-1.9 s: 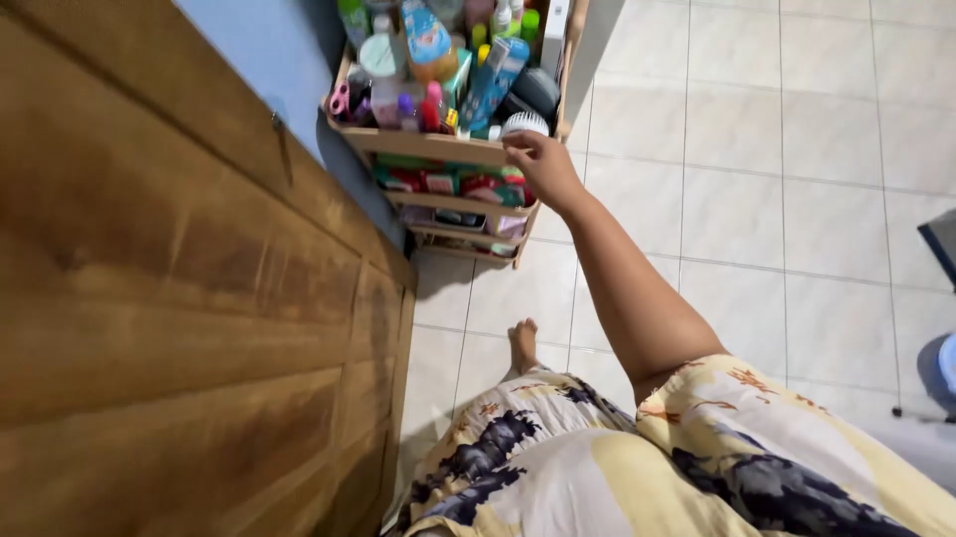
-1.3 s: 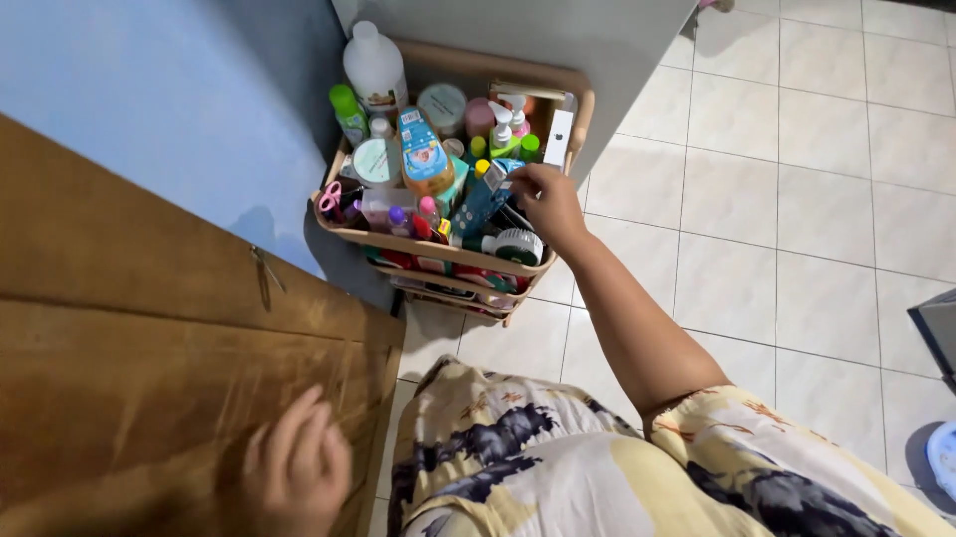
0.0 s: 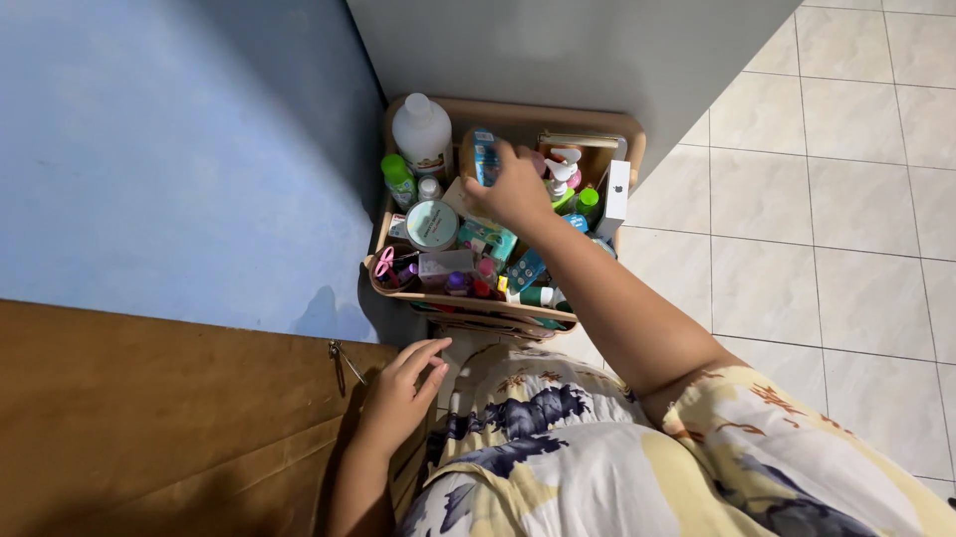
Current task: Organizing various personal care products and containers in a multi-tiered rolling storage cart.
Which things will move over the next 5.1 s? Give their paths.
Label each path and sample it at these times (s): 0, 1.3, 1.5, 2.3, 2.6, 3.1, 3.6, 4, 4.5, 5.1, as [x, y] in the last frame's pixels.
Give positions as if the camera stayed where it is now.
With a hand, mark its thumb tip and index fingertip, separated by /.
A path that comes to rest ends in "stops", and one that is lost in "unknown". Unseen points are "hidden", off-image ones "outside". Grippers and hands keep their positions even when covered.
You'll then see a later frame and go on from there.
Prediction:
orange bottle with blue label: [481, 158] [479, 303] [467, 300] [466, 304] [497, 308] [477, 333] [468, 337] [477, 332] [481, 330] [482, 321]
cream cardboard box: [460, 200] [460, 200] [460, 200] [460, 184] [456, 198] [426, 284] [414, 292] [428, 284] [433, 280] [434, 249]
clear canister with mint lid: [432, 227] [432, 227] [432, 227] [432, 227] [432, 227] [429, 223] [433, 208] [483, 133] [488, 119] [488, 119]
left hand: [442, 369]/[448, 341] [456, 322]/[444, 285] [449, 327]/[434, 285] [465, 331]/[442, 286] [494, 332]/[476, 282] [492, 369]/[452, 313] [483, 374]/[442, 322] [484, 370]/[452, 315] [491, 371]/[455, 315] [491, 358]/[456, 305]
right hand: [469, 183]/[495, 147] [478, 229]/[476, 211] [471, 206]/[463, 191] [461, 198]/[456, 155] [474, 212]/[436, 170] [426, 237]/[415, 202] [426, 223]/[430, 187] [479, 144]/[481, 92] [479, 152]/[478, 151] [440, 253]/[413, 201]

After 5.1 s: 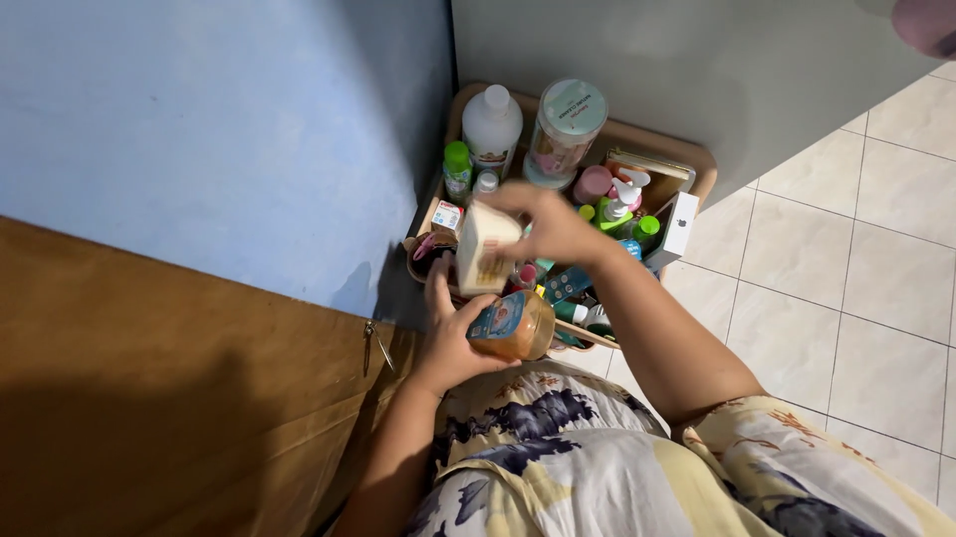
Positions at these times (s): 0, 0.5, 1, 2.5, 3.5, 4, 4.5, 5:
orange bottle with blue label: [511, 325] [492, 332] [493, 339] [491, 314] [479, 335] [497, 306] [493, 311] [482, 310]
cream cardboard box: [487, 248] [511, 190] [503, 203] hidden [507, 198] stops
clear plastic box with pink label: [489, 263] [489, 263] [489, 263] [462, 216] [446, 295] [457, 260] [430, 197] [449, 217]
left hand: [517, 366]/[492, 306] [505, 367]/[477, 310] [503, 375]/[480, 316] [500, 354]/[470, 298] [496, 377]/[459, 320] [511, 347]/[476, 291] [506, 352]/[475, 304] [491, 346]/[459, 308]
right hand: [491, 252]/[475, 193] [511, 191]/[532, 147] [499, 214]/[504, 174] [472, 228]/[448, 192] [484, 237]/[492, 240] [466, 254]/[440, 232] [444, 214]/[440, 183] [464, 224]/[454, 201]

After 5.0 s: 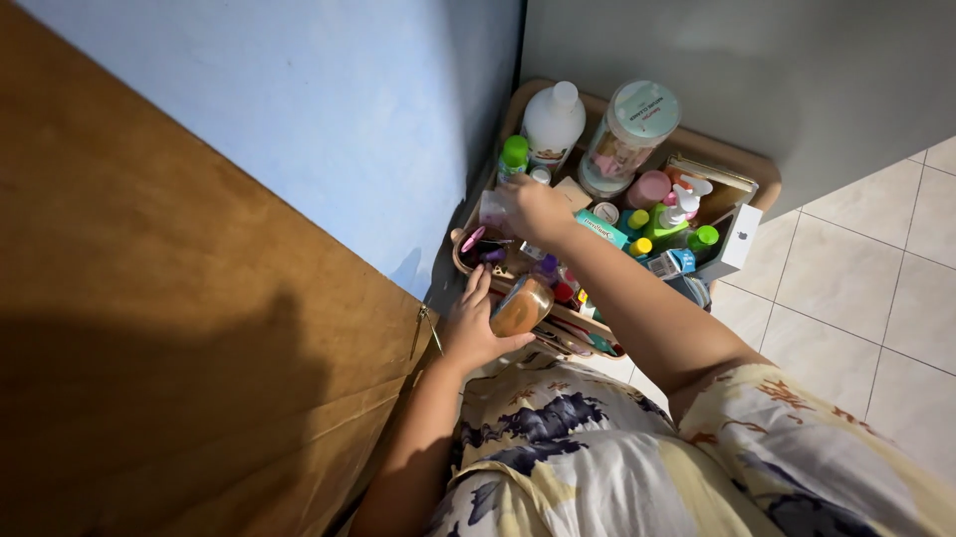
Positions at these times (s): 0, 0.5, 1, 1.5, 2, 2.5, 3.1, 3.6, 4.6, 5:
orange bottle with blue label: [521, 306] [524, 302] [523, 305] [515, 303] [474, 282] [471, 290] [468, 295] [471, 302] [477, 298] [480, 299]
small bottle with purple cap: [547, 267] [547, 267] [547, 267] [547, 267] [548, 268] [567, 218] [542, 215] [523, 213] [490, 212] [490, 212]
left hand: [529, 342]/[498, 302] [536, 339]/[500, 305] [534, 338]/[498, 307] [530, 338]/[501, 304] [505, 314]/[473, 307] [496, 315]/[472, 303] [496, 321]/[473, 308] [496, 329]/[476, 313] [500, 325]/[483, 314] [502, 327]/[485, 315]
right hand: [511, 219]/[503, 196] [505, 218]/[498, 196] [512, 221]/[510, 195] [576, 190]/[572, 184] [539, 272]/[541, 257] [565, 218]/[567, 201] [536, 215]/[531, 201] [529, 215]/[523, 200] [529, 259]/[532, 258] [557, 263]/[568, 259]

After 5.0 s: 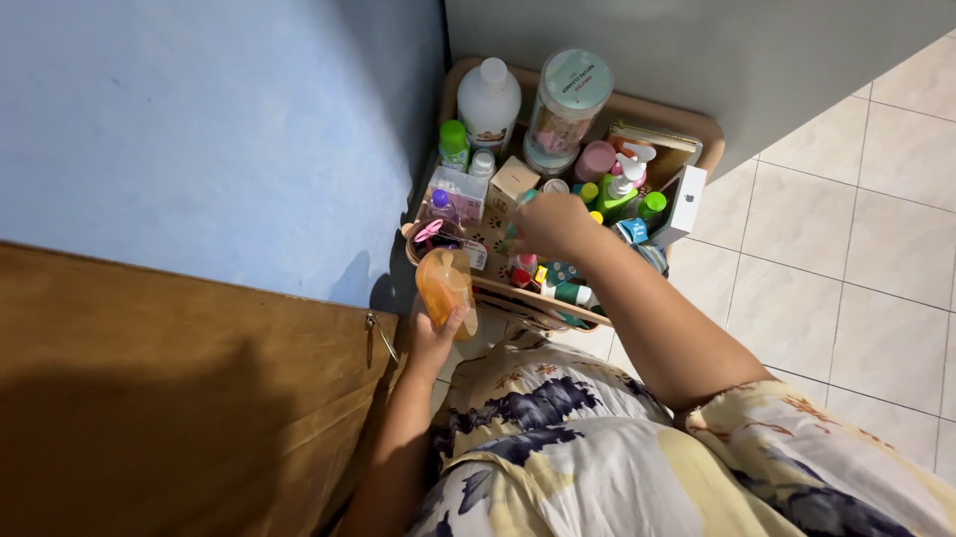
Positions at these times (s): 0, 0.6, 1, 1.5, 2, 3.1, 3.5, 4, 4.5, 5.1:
orange bottle with blue label: [445, 292] [451, 292] [442, 298] [440, 297] [442, 295] [449, 297] [451, 297] [465, 289] [561, 277] [549, 283]
small bottle with pink cap: [524, 257] [487, 222] [471, 215] stops
small dark sachet: hidden hidden hidden hidden hidden hidden [532, 242] [578, 226] [708, 232] [687, 227]
left hand: [470, 319]/[453, 307] [471, 327]/[449, 308] [465, 328]/[444, 310] [464, 325]/[449, 312] [469, 321]/[447, 306] [472, 325]/[451, 306] [474, 320]/[450, 300] [485, 324]/[467, 305] [583, 307]/[565, 280] [570, 311]/[551, 285]
right hand: [514, 249]/[525, 243] [495, 228]/[492, 223] [477, 220]/[477, 216] [490, 235]/[487, 230] [481, 267]/[487, 260] [514, 266]/[511, 267] [524, 272]/[521, 272] [584, 235]/[590, 225] [729, 228]/[732, 216] [696, 225]/[698, 222]

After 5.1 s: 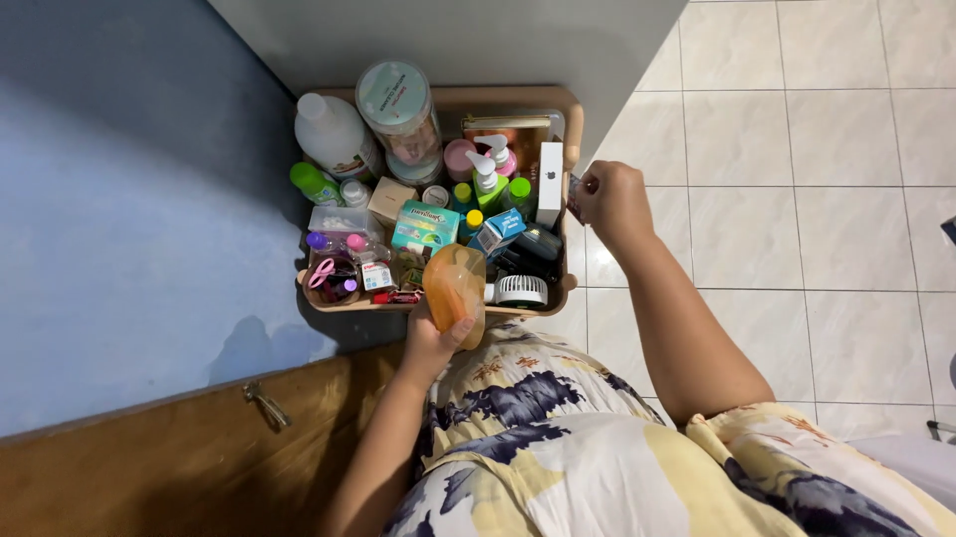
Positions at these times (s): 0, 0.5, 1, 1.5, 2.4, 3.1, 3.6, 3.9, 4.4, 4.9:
orange bottle with blue label: [454, 292] [449, 299] [460, 300] [457, 301] [447, 305] [422, 310] [385, 338] [371, 347] [373, 350] [372, 339]
pink and clear plastic packet: hidden hidden hidden hidden [565, 228] [430, 210] [325, 205] [323, 207] [327, 211] [330, 213]
left hand: [478, 315]/[460, 292] [473, 322]/[454, 300] [485, 325]/[465, 301] [483, 327]/[460, 300] [472, 327]/[451, 304] [448, 342]/[428, 316] [406, 361]/[397, 340] [395, 363]/[382, 341] [398, 370]/[382, 358] [397, 361]/[385, 346]
right hand: [586, 193]/[587, 189] [586, 194]/[586, 192] [561, 197]/[562, 190] [566, 223]/[576, 228] [570, 233]/[575, 226] [467, 178]/[472, 160] [375, 192]/[373, 199] [373, 202]/[349, 200] [359, 211]/[342, 202] [391, 300]/[408, 297]

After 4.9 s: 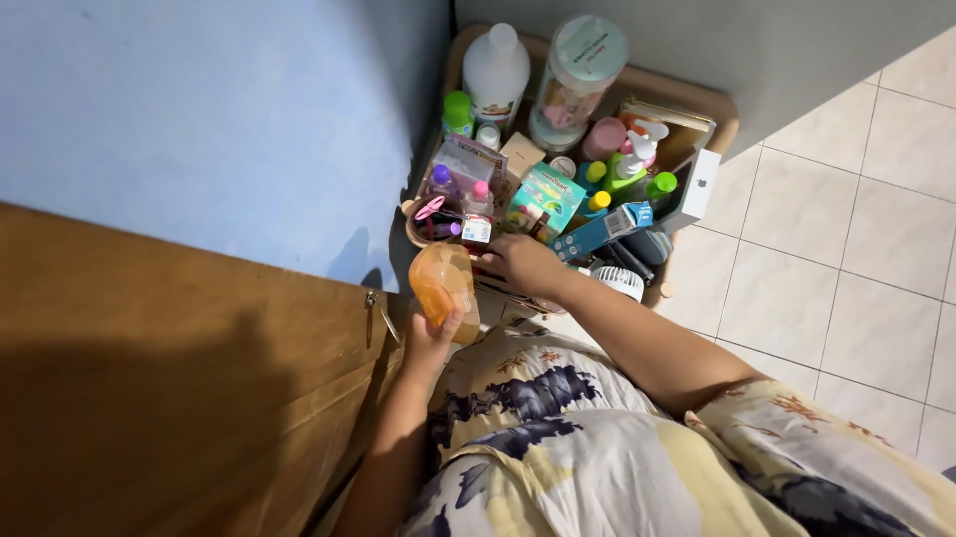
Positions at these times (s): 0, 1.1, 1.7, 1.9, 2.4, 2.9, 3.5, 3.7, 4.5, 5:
orange bottle with blue label: [444, 289] [422, 292] [428, 291] [430, 287] [435, 283] [440, 280] [445, 257] [442, 262] [512, 240] [508, 238]
small red tube: [481, 254] [473, 196] [451, 206] stops
small yellow and red box: [522, 255] [522, 255] [522, 255] [522, 255] [522, 255] [522, 255] [509, 241] [504, 236] [548, 220] [523, 250]
left hand: [467, 318]/[451, 300] [441, 301]/[424, 294] [445, 315]/[428, 307] [451, 306]/[433, 297] [453, 295]/[440, 288] [455, 295]/[448, 284] [480, 278]/[444, 250] [480, 278]/[439, 248] [511, 273]/[484, 224] [483, 274]/[479, 229]
right hand: [481, 257]/[492, 259] [475, 202]/[482, 165] [455, 209]/[454, 194] [452, 207]/[454, 194] [453, 192]/[448, 178] [478, 197]/[469, 187] [516, 250]/[519, 257] [512, 255]/[512, 235] [544, 238]/[547, 207] [511, 262]/[526, 239]

